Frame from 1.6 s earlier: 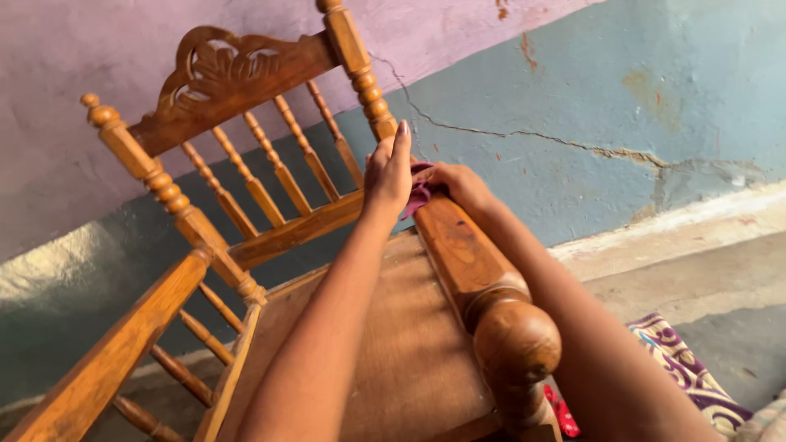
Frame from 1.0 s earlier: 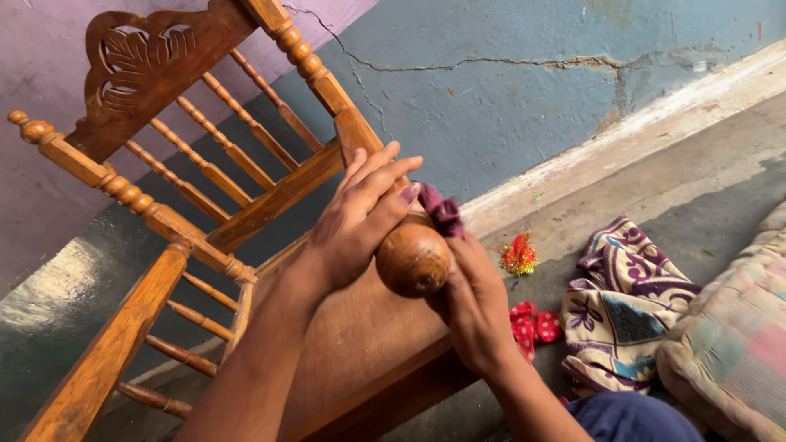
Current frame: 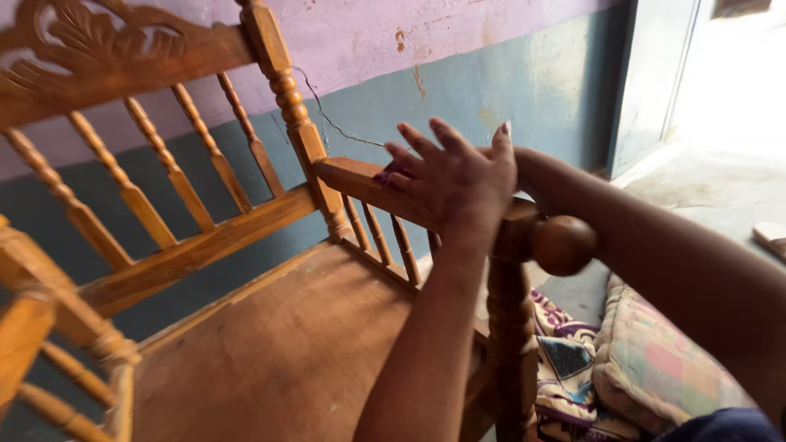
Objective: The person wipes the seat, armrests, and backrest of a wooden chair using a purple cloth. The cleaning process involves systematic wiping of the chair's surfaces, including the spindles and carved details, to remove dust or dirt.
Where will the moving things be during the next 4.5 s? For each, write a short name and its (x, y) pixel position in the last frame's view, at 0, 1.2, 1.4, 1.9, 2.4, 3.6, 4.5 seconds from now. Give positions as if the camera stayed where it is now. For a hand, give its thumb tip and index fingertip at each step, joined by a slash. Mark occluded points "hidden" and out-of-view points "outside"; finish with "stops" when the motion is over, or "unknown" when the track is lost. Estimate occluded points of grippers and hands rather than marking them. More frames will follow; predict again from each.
purple cloth: (391, 176) (392, 183) (384, 183) (463, 186) (448, 206) (390, 275) (361, 255)
left hand: (506, 124)/(425, 118) (525, 148)/(455, 115) (498, 164)/(432, 136) (433, 201)/(389, 177) (382, 201)/(357, 190) (383, 200)/(362, 192) (370, 186)/(344, 186)
right hand: (462, 194)/(411, 158) (452, 178)/(441, 135) (473, 199)/(445, 179) (469, 224)/(462, 186) (454, 240)/(431, 212) (402, 278)/(403, 292) (376, 262)/(362, 271)

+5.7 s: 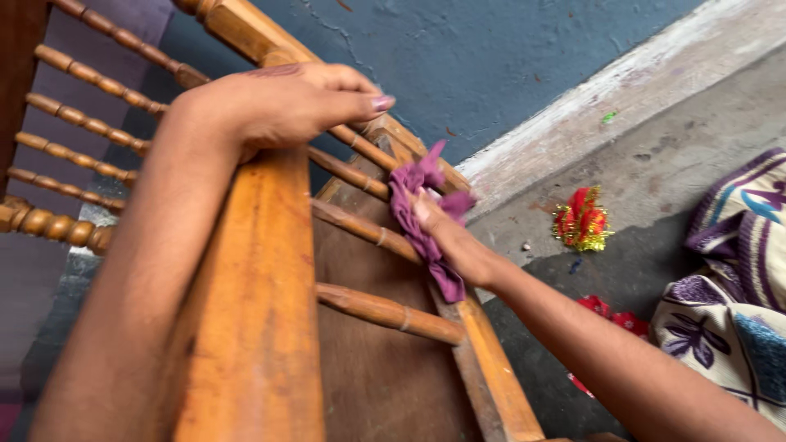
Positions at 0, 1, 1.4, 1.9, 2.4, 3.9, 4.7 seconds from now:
purple cloth: (424, 215) (435, 199) (427, 207) (417, 207) (350, 197) (342, 214) (403, 232)
left hand: (386, 107)/(381, 109) (348, 127)/(280, 63) (347, 129)/(278, 69) (340, 83)/(272, 55) (334, 70)/(301, 78) (345, 73)/(309, 75) (339, 167)/(273, 88)
right hand: (427, 223)/(414, 197) (431, 192)/(419, 179) (407, 227)/(401, 202) (422, 236)/(408, 242) (345, 266)/(316, 224) (337, 246)/(311, 208) (419, 241)/(392, 228)

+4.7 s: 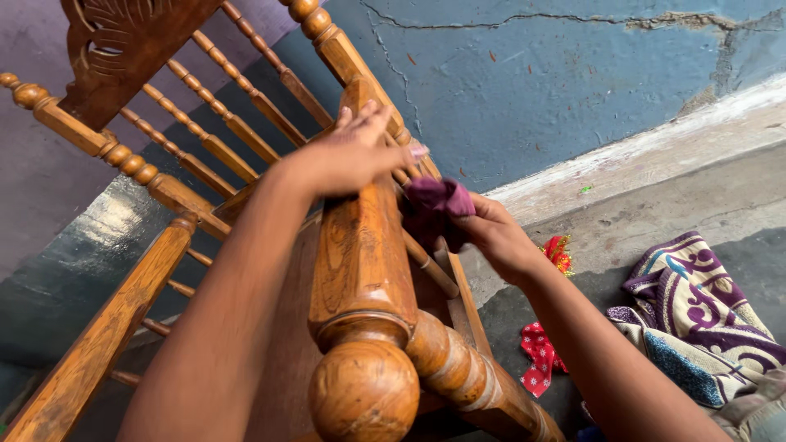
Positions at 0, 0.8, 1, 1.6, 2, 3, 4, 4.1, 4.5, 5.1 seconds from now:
purple cloth: (437, 209) (432, 210) (444, 218) (429, 222) (424, 217) (429, 244) (449, 274) (454, 278) (448, 272) (539, 234)
left hand: (426, 145)/(384, 102) (421, 104)/(395, 97) (420, 105)/(396, 100) (417, 102)/(400, 96) (419, 128)/(401, 112) (423, 129)/(404, 110) (425, 128)/(408, 108) (431, 130)/(410, 108) (434, 134)/(408, 106) (421, 128)/(420, 115)
right hand: (448, 215)/(429, 207) (459, 241)/(409, 229) (408, 245)/(410, 221) (415, 258)/(402, 227) (405, 265)/(402, 231) (421, 281)/(414, 252) (455, 295)/(452, 268) (467, 295)/(454, 272) (430, 301)/(436, 267) (545, 256)/(526, 246)

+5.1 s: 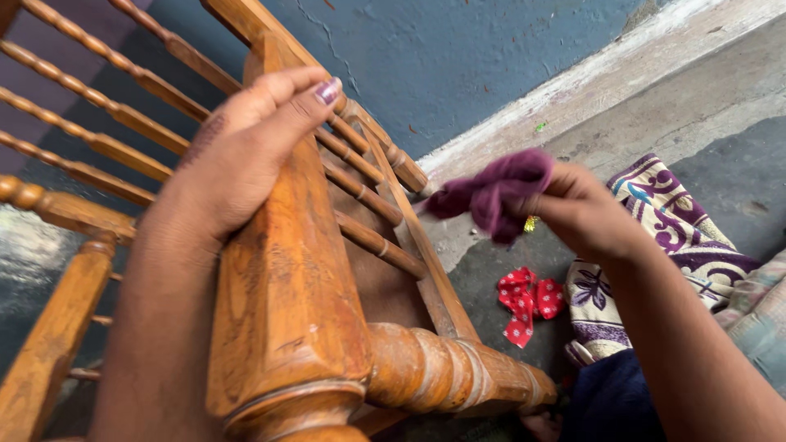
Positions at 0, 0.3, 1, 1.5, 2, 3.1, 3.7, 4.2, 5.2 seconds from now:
purple cloth: (497, 193) (444, 270) (439, 231) (415, 201) (341, 158) (374, 199) (378, 191) (354, 147) (375, 165)
left hand: (324, 94)/(326, 79) (330, 97)/(332, 80) (338, 86)/(328, 72) (321, 88)/(315, 76) (333, 94)/(313, 71) (335, 105)/(313, 75) (333, 97)/(318, 68) (339, 86)/(322, 63) (324, 81)/(313, 66)
right hand: (509, 216)/(486, 210) (459, 295)/(444, 290) (430, 246)/(413, 227) (413, 217)/(398, 205) (328, 178)/(314, 153) (374, 185)/(366, 200) (370, 183)/(359, 189) (356, 167)/(346, 174) (382, 164)/(367, 157)

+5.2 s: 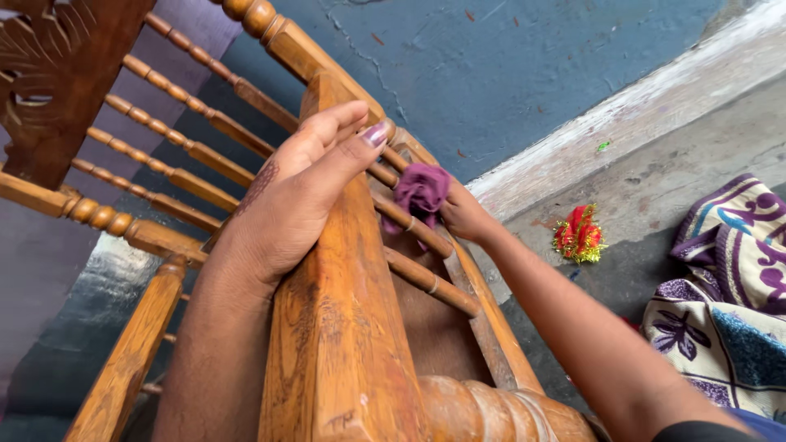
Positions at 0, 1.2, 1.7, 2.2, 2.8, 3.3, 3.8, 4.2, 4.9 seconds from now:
purple cloth: (419, 194) (431, 175) (440, 188) (448, 188) (466, 212) (485, 245) (483, 253) (528, 277) outside
left hand: (371, 132)/(361, 109) (390, 151)/(366, 113) (381, 144)/(363, 115) (389, 139)/(368, 105) (383, 132)/(369, 109) (388, 142)/(367, 117) (384, 129)/(360, 103) (345, 140)/(318, 107) (134, 354)/(114, 281)
right hand: (426, 193)/(411, 186) (426, 179)/(412, 173) (447, 193)/(428, 183) (435, 191)/(424, 193) (452, 232)/(432, 221) (473, 251)/(456, 237) (479, 280)/(460, 271) (502, 293)/(493, 280) outside

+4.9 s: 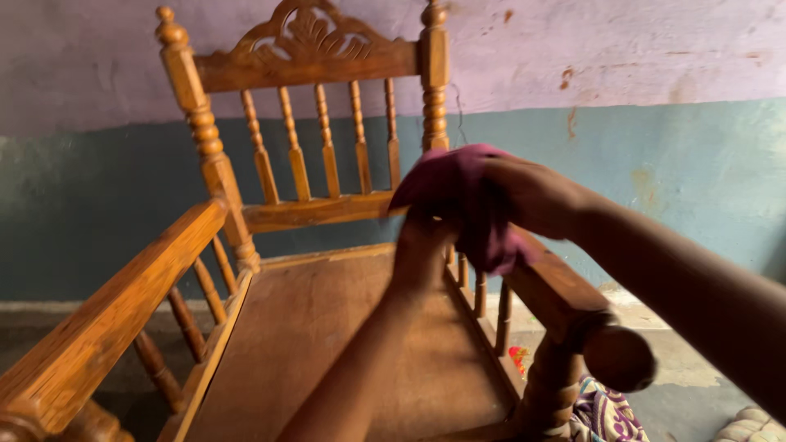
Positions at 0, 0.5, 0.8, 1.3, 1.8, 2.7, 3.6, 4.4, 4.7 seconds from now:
purple cloth: (461, 196) (328, 254) (510, 248) (398, 305) (312, 348) hidden (275, 347) (337, 306) (332, 313)
left hand: (456, 226)/(450, 199) (314, 217)/(335, 228) (526, 262)/(522, 260) (498, 236)/(492, 217) (277, 299)/(309, 306) (253, 321)/(231, 318) (252, 325)/(236, 337) (262, 334)/(235, 329) (266, 332)/(253, 320)
right hand: (478, 163)/(437, 166) (433, 204)/(449, 206) (459, 142)/(449, 155) (433, 198)/(456, 211) (307, 337)/(316, 310) (249, 425)/(232, 393) (282, 377)/(281, 353) (310, 345)/(316, 322) (300, 359)/(309, 319)

